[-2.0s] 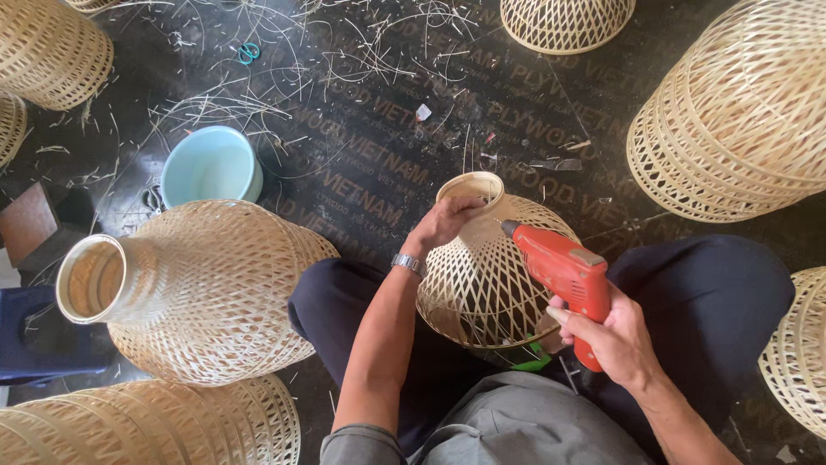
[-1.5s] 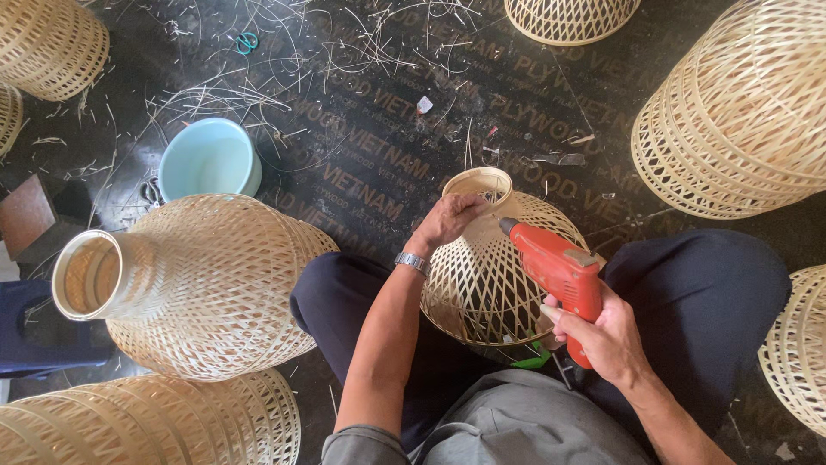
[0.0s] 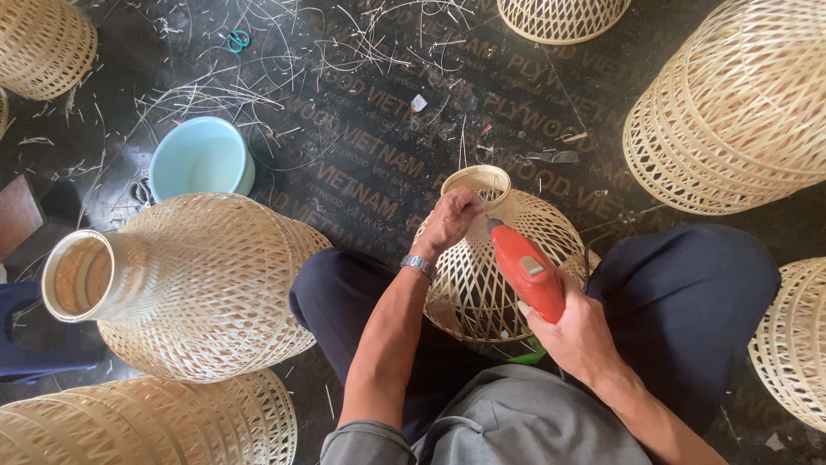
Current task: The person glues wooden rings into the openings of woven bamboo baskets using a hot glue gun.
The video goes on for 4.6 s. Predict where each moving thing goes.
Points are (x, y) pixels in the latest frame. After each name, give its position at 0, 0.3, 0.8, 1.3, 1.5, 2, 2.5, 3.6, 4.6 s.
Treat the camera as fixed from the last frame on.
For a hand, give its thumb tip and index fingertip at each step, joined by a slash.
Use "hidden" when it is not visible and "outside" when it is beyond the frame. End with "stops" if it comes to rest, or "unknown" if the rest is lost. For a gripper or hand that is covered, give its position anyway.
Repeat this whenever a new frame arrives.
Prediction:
red electric drill: (529, 273) (529, 271) (561, 273) (557, 269) (557, 269) (554, 270) (541, 268) (623, 264) (681, 267)
woven bamboo basket: (490, 261) (484, 261) (494, 263) (495, 263) (495, 263) (494, 262) (491, 263) (491, 256) (469, 149)
left hand: (483, 207)/(474, 211) (482, 211)/(477, 211) (483, 208)/(483, 209) (481, 208)/(476, 210) (481, 209)/(475, 211) (484, 208)/(477, 214) (480, 209)/(473, 213) (476, 228)/(473, 215) (443, 218)/(446, 219)
right hand: (527, 307)/(544, 270) (525, 306)/(544, 266) (556, 319)/(558, 293) (553, 313)/(554, 290) (552, 313)/(553, 291) (550, 310)/(552, 293) (538, 304)/(553, 273) (605, 312)/(608, 285) (671, 304)/(666, 281)

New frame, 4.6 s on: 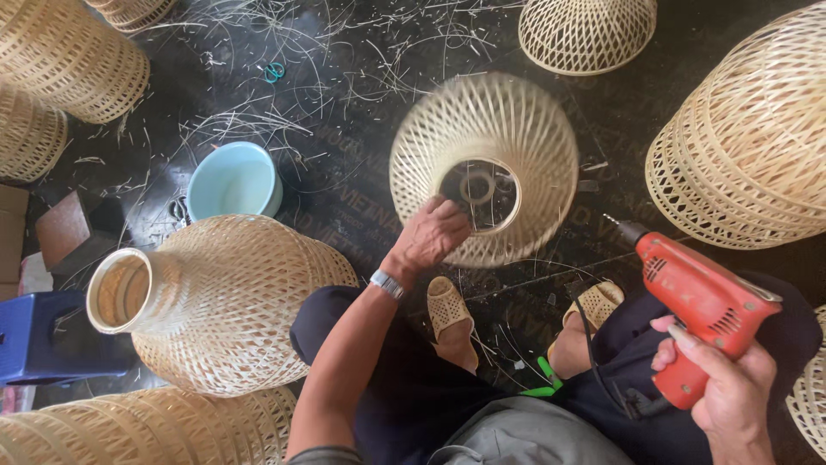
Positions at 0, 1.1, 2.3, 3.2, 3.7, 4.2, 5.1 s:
red electric drill: (700, 297) (689, 294) (568, 289) (562, 287) (549, 285) (535, 283) (569, 285)
woven bamboo basket: (484, 168) (483, 250) (502, 280) stops
left hand: (456, 235)/(459, 236) (503, 214)/(495, 219) (477, 215)/(488, 208) (494, 219)/(483, 230) (487, 218)/(482, 222) (487, 221)/(483, 222) (492, 217)/(490, 220)
right hand: (688, 335)/(684, 310) (673, 336)/(668, 313) (564, 338)/(564, 312) (560, 334)/(559, 308) (545, 324)/(559, 299) (533, 320)/(553, 286) (563, 329)/(565, 306)

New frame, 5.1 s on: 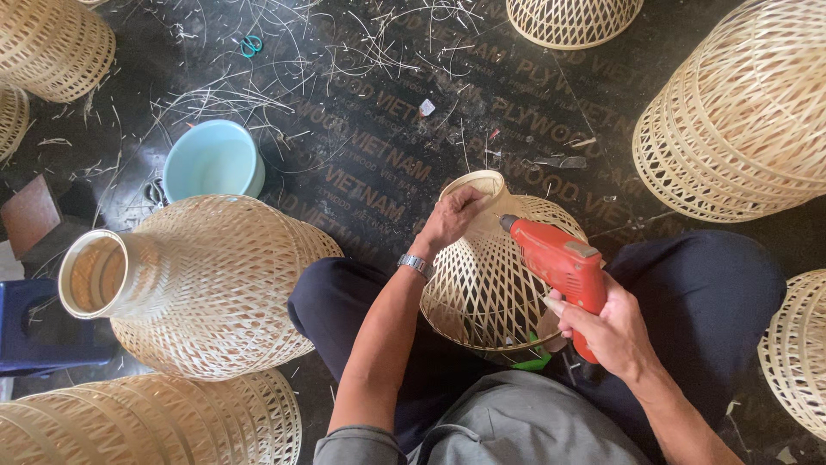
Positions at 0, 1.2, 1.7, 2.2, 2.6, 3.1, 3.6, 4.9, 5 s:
red electric drill: (563, 265) (557, 263) (541, 256) (643, 270) (688, 275) (683, 271) (679, 273) (575, 278) (577, 276)
woven bamboo basket: (497, 265) (497, 265) (496, 265) (504, 254) (477, 213) (470, 244) (467, 244) (489, 254) (490, 255)
left hand: (485, 202)/(483, 206) (483, 205)/(477, 208) (483, 208)/(478, 210) (488, 223)/(481, 219) (475, 221)/(474, 220) (476, 236)/(471, 236) (486, 231)/(458, 229) (471, 227)/(470, 228) (469, 224)/(470, 223)
right hand: (557, 308)/(559, 286) (550, 299)/(556, 281) (538, 294)/(551, 270) (628, 316)/(626, 292) (675, 310)/(669, 279) (670, 308)/(664, 284) (663, 311)/(658, 291) (575, 324)/(571, 302) (578, 323)/(575, 300)

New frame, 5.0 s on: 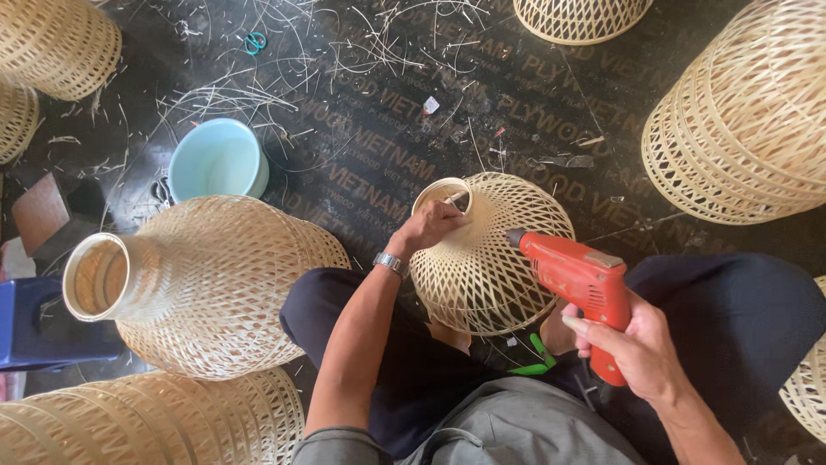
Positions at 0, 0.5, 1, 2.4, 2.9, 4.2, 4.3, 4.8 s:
red electric drill: (577, 276) (552, 273) (545, 272) (520, 270) (559, 280) (551, 267) (551, 268) (539, 264)
left hand: (468, 221)/(469, 221) (461, 213)/(468, 209) (472, 212)/(468, 218) (473, 217)/(463, 221) (474, 210)/(474, 210) (474, 210)/(480, 201) stops
right hand: (578, 324)/(575, 300) (554, 321)/(549, 293) (543, 320)/(544, 289) (516, 304)/(531, 272) (554, 327)/(557, 302) (548, 312)/(549, 291) (546, 311)/(548, 291) (531, 298)/(542, 287)

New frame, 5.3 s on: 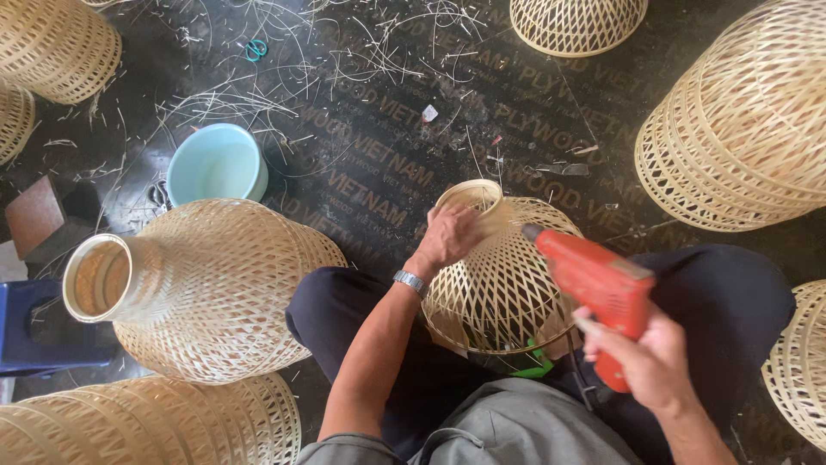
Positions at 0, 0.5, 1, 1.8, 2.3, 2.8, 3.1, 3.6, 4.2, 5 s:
red electric drill: (598, 279) (688, 274) (679, 275) (690, 278) (690, 277) (686, 281) (628, 281) (570, 276) (572, 271) (670, 267)
woven bamboo basket: (498, 271) (477, 242) (420, 174) (454, 220) (458, 253) (499, 241) (518, 265) (509, 269) (508, 269) (351, 69)
left hand: (486, 231)/(482, 216) (477, 209)/(473, 190) (436, 142)/(424, 116) (437, 199)/(436, 201) (479, 231)/(445, 221) (461, 208)/(459, 210) (472, 219)/(475, 212) (481, 209)/(482, 209) (484, 225)/(479, 211) (397, 196)/(399, 184)
right hand: (592, 327)/(590, 302) (679, 314)/(669, 288) (674, 313)/(665, 289) (683, 312)/(672, 288) (677, 313)/(672, 284) (673, 320)/(665, 294) (621, 331)/(615, 301) (566, 323)/(565, 297) (567, 317)/(567, 294) (657, 304)/(651, 280)

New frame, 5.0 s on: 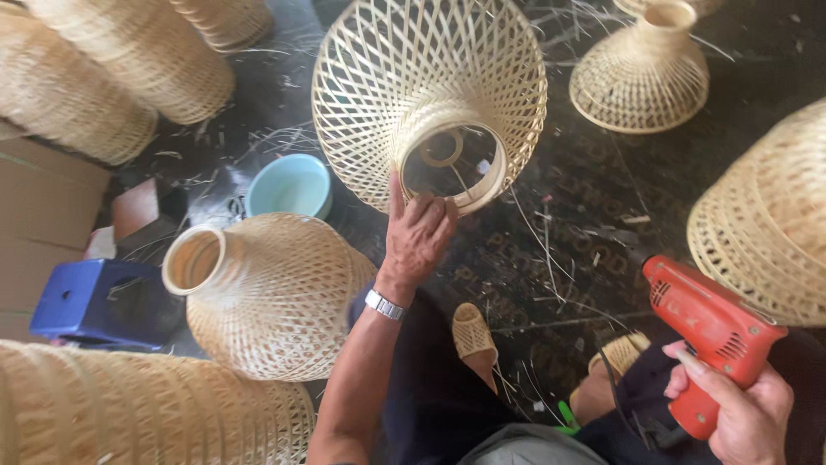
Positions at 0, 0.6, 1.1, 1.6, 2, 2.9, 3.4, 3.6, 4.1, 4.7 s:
red electric drill: (710, 325) (654, 281) (648, 272) (661, 274) (658, 280) (605, 366) (572, 350) (573, 348) (567, 337) (567, 328)
woven bamboo basket: (431, 103) (205, 209) (240, 284) (253, 281) (249, 306) hidden hidden hidden hidden hidden
short stack of woven bamboo baskets: (671, 5) (671, 5) (671, 5) (671, 5) (671, 5) outside outside outside outside outside
left hand: (449, 215)/(453, 203) (197, 192)/(165, 180) (217, 251)/(203, 252) (229, 256)/(218, 254) (322, 213)/(301, 192) outside outside outside outside outside
right hand: (693, 361)/(689, 338) (642, 316)/(637, 312) (637, 306)/(630, 302) (642, 302)/(646, 295) (649, 315)/(650, 302) (586, 358)/(575, 320) (581, 334)/(566, 315) (580, 329)/(562, 312) (574, 324)/(553, 309) (584, 337)/(567, 313)

